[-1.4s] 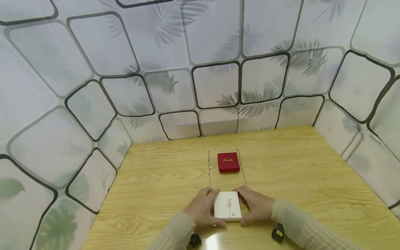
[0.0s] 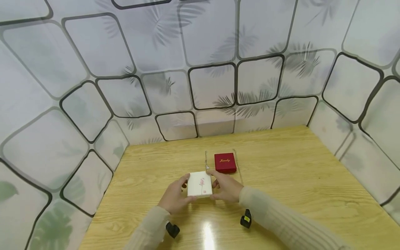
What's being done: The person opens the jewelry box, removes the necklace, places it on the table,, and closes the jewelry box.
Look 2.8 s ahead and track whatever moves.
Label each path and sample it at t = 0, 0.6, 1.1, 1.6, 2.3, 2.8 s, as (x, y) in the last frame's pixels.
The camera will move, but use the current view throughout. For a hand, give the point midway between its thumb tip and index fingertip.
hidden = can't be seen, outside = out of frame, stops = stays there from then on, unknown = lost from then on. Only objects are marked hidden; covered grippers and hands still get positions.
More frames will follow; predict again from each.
white square jewelry box: (200, 185) (191, 173) (188, 166) stops
left hand: (193, 185) (185, 175) (184, 170) (186, 167) stops
right hand: (207, 184) (198, 175) (195, 170) (194, 167) stops

